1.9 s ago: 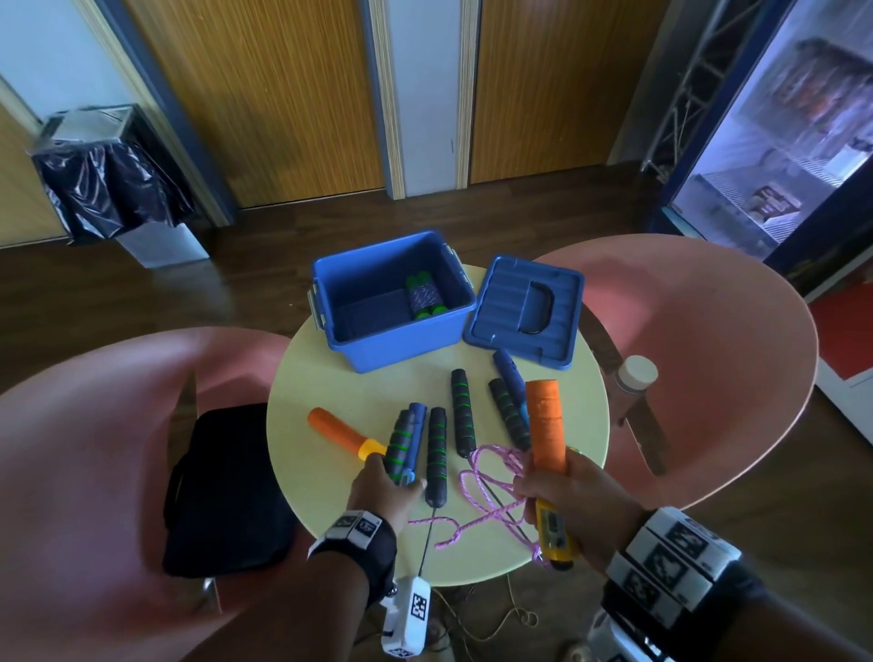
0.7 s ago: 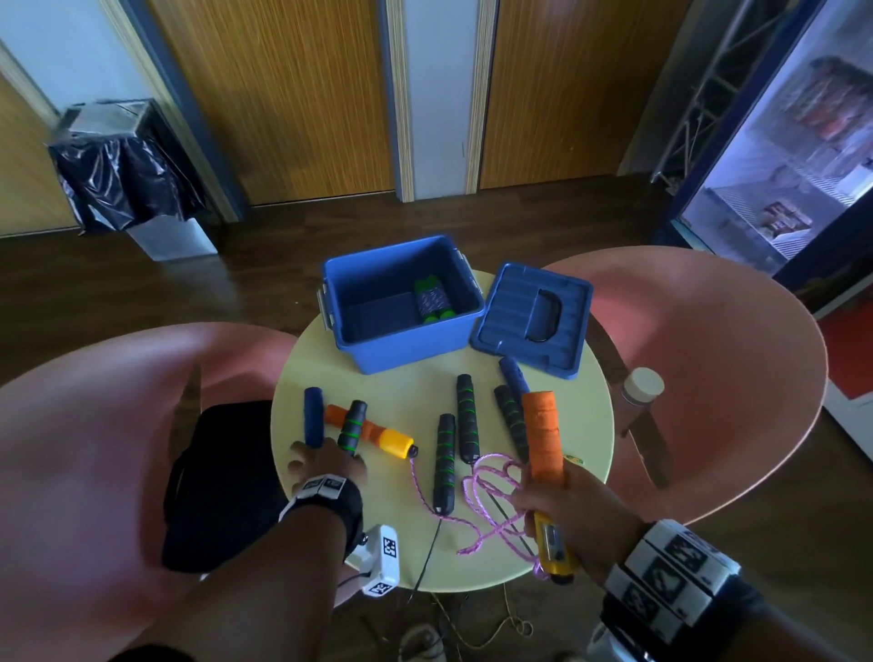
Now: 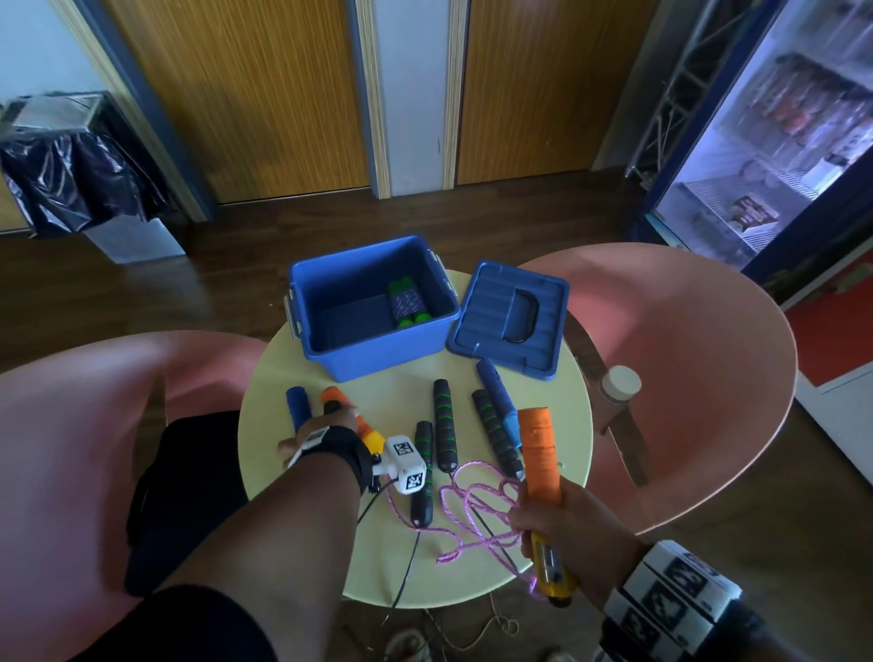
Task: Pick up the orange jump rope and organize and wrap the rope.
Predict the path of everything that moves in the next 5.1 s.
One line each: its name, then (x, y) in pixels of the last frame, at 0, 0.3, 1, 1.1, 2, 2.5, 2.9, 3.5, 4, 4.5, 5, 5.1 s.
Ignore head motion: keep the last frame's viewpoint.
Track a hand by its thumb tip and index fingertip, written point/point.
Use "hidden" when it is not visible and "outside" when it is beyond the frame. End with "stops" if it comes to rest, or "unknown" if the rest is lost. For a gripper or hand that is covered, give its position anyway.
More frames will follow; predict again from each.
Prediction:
orange jump rope with pink cord: (544, 502) (556, 504) (538, 478) (539, 479) (625, 596) (628, 604) outside (396, 591) (543, 480) (802, 438) (737, 359) (743, 370)
blue jump rope handle: (296, 414) (301, 404) (313, 425) stops
black and green jump rope handle: (328, 421) (331, 412) (343, 449) stops
right hand: (507, 523)/(511, 511) (520, 522)/(525, 509) (505, 500)/(510, 491) (503, 506)/(507, 497) (608, 629)/(626, 635) (600, 577)/(565, 542) outside/(496, 551) (422, 633)/(422, 529) (535, 577)/(533, 529) (841, 483)/(753, 477) (704, 395)/(688, 374) (709, 387)/(698, 374)

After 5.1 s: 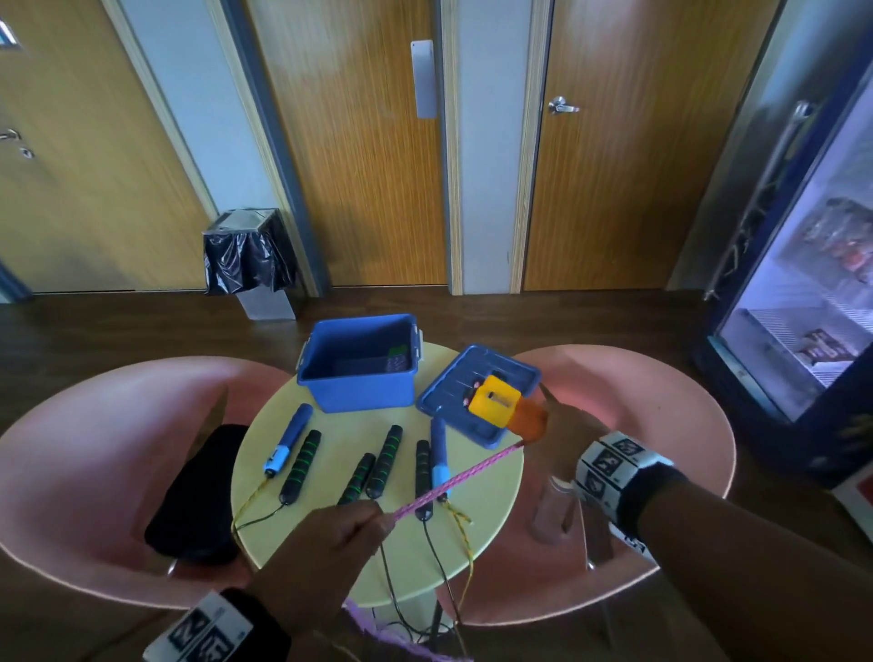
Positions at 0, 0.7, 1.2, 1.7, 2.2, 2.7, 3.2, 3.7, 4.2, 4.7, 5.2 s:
orange jump rope with pink cord: (518, 415) (440, 548) (435, 494) (405, 379) (445, 432) (414, 499) (411, 403) (431, 380) (420, 484) (422, 460) (405, 429)
left hand: (395, 516)/(371, 546) (401, 422)/(373, 431) (372, 417)/(366, 439) (439, 456)/(438, 475) (431, 475)/(405, 488) (397, 446)/(386, 456) (405, 426)/(421, 439) (438, 465)/(450, 495) (421, 460)/(399, 471) (407, 406)/(397, 427) (422, 441)/(407, 435)
right hand: (530, 439)/(535, 431) (478, 565)/(464, 524) (457, 507)/(458, 480) (414, 423)/(414, 390) (481, 437)/(475, 419) (439, 506)/(429, 477) (414, 420)/(418, 407) (449, 394)/(456, 372) (449, 447)/(444, 436) (440, 471)/(434, 442) (402, 453)/(412, 432)

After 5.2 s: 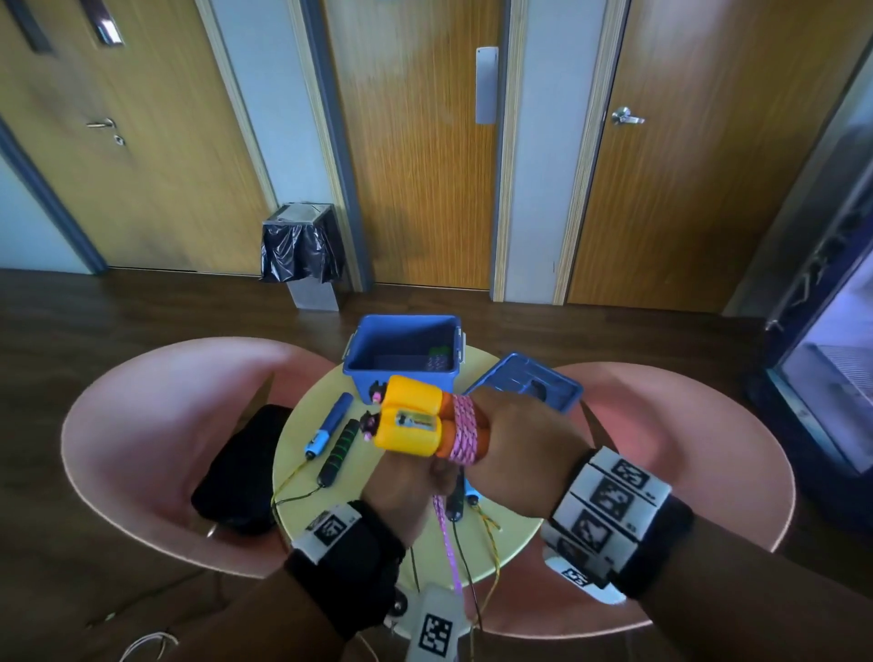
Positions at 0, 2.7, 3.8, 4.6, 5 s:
orange jump rope with pink cord: (457, 427) (440, 394) (473, 445) (478, 400) (481, 375)
left hand: (472, 441)/(458, 433) (434, 415)/(435, 435) (472, 465)/(437, 481) unknown
right hand: (455, 450)/(462, 431) (447, 424)/(469, 399) (514, 452)/(511, 440) unknown

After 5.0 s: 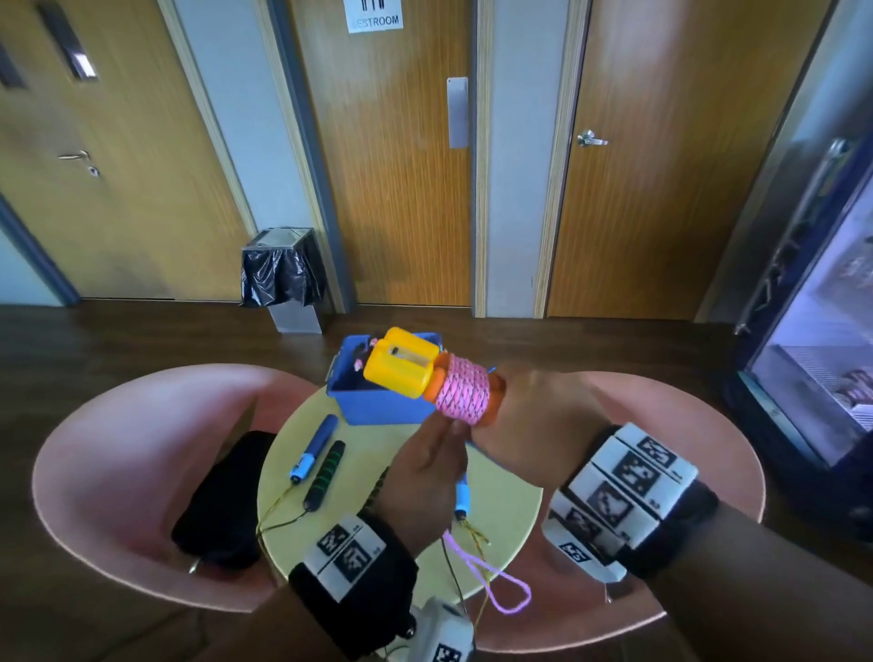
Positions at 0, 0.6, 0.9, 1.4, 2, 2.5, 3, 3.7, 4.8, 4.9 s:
orange jump rope with pink cord: (457, 388) (468, 426) (461, 497) (470, 512) (458, 497) (447, 461) (428, 424) (433, 459) (465, 458) (460, 465)
left hand: (470, 416)/(487, 427) (492, 473)/(462, 493) (468, 461)/(426, 467) (474, 472)/(436, 484) (449, 451)/(420, 478) unknown
right hand: (475, 410)/(490, 406) (509, 438)/(513, 432) (515, 485)/(509, 480) (503, 492)/(476, 460) (448, 411)/(471, 437) (488, 377)/(483, 426) (476, 411)/(454, 434) (446, 454)/(483, 449) (494, 426)/(506, 452) (486, 440)/(503, 456)

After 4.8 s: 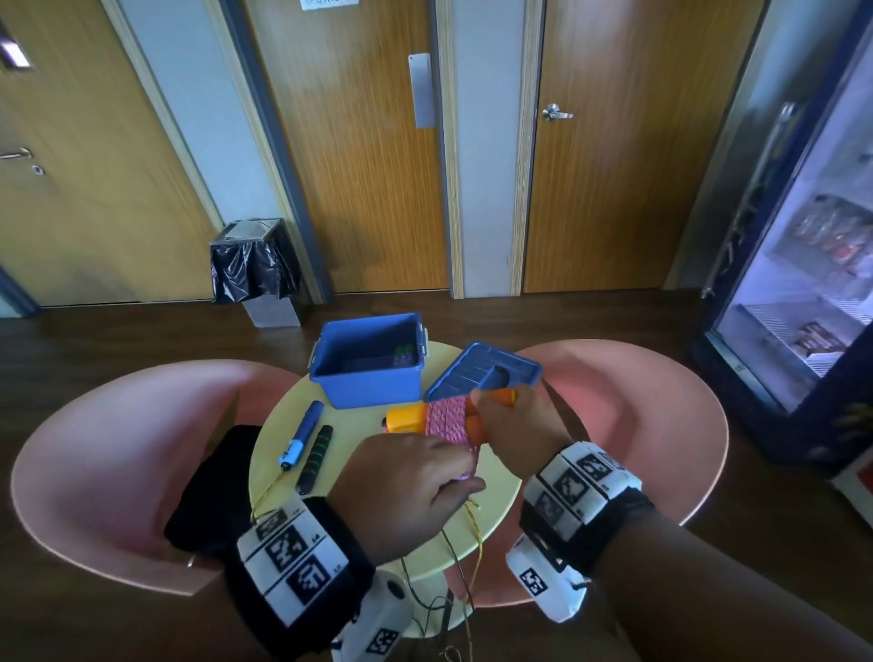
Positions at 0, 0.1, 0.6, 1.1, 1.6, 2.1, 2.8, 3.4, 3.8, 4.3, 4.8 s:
orange jump rope with pink cord: (447, 420) (444, 428) (450, 408) (458, 465) (478, 451) (409, 394) (325, 388) (260, 442) (248, 415) (221, 429) (186, 432)
left hand: (479, 477)/(439, 484) (474, 476)/(433, 481) (472, 471)/(438, 480) (449, 408)/(436, 417) (463, 407)/(467, 420) (426, 419)/(439, 422) (351, 418)/(351, 442) (258, 403)/(266, 413) (236, 378)/(232, 409) (193, 395)/(187, 409) (142, 383)/(228, 370)
right hand: (474, 390)/(488, 415) (467, 403)/(484, 419) (477, 380)/(489, 409) (452, 414)/(476, 417) (488, 379)/(512, 438) (450, 355)/(445, 392) (347, 360)/(373, 369) (265, 384)/(295, 398) (228, 391)/(255, 396) (229, 383)/(213, 422) (192, 382)/(155, 462)

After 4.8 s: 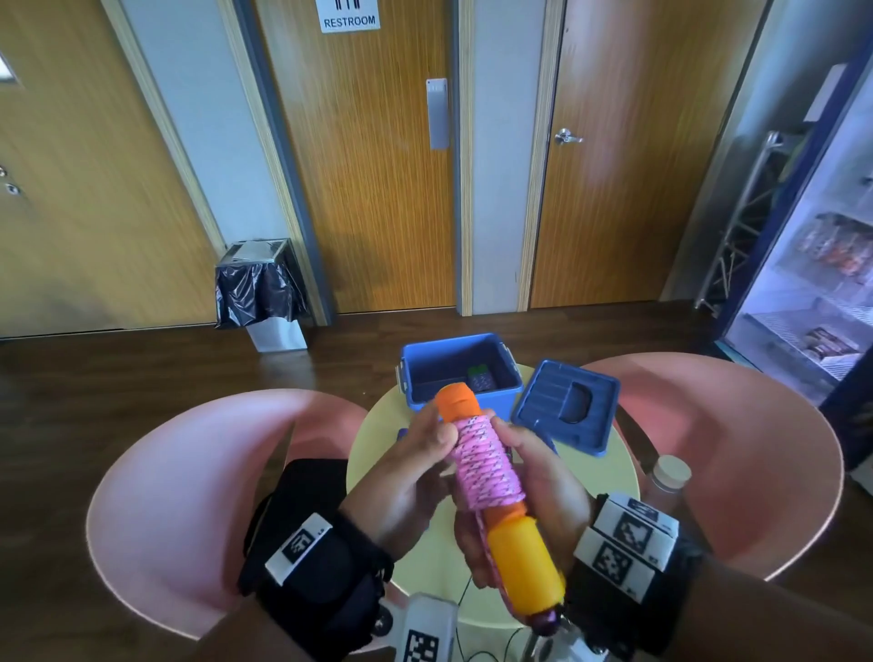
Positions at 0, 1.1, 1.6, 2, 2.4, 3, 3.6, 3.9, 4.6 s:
orange jump rope with pink cord: (488, 478) (507, 482) (514, 490) (517, 490) (513, 494) (529, 499) (526, 490) (525, 494) (548, 479)
left hand: (464, 426)/(479, 405) (504, 451)/(490, 434) (505, 454)/(479, 453) (509, 456)/(484, 459) (512, 454)/(480, 457) (512, 445)/(512, 442) (515, 428)/(505, 433) (507, 441)/(505, 446) (540, 434)/(537, 437)
right hand: (479, 421)/(457, 514) (496, 417)/(462, 445) (498, 423)/(478, 476) (502, 422)/(486, 483) (497, 423)/(477, 477) (510, 448)/(480, 467) (528, 395)/(495, 428) (523, 395)/(498, 421) (538, 395)/(507, 431)

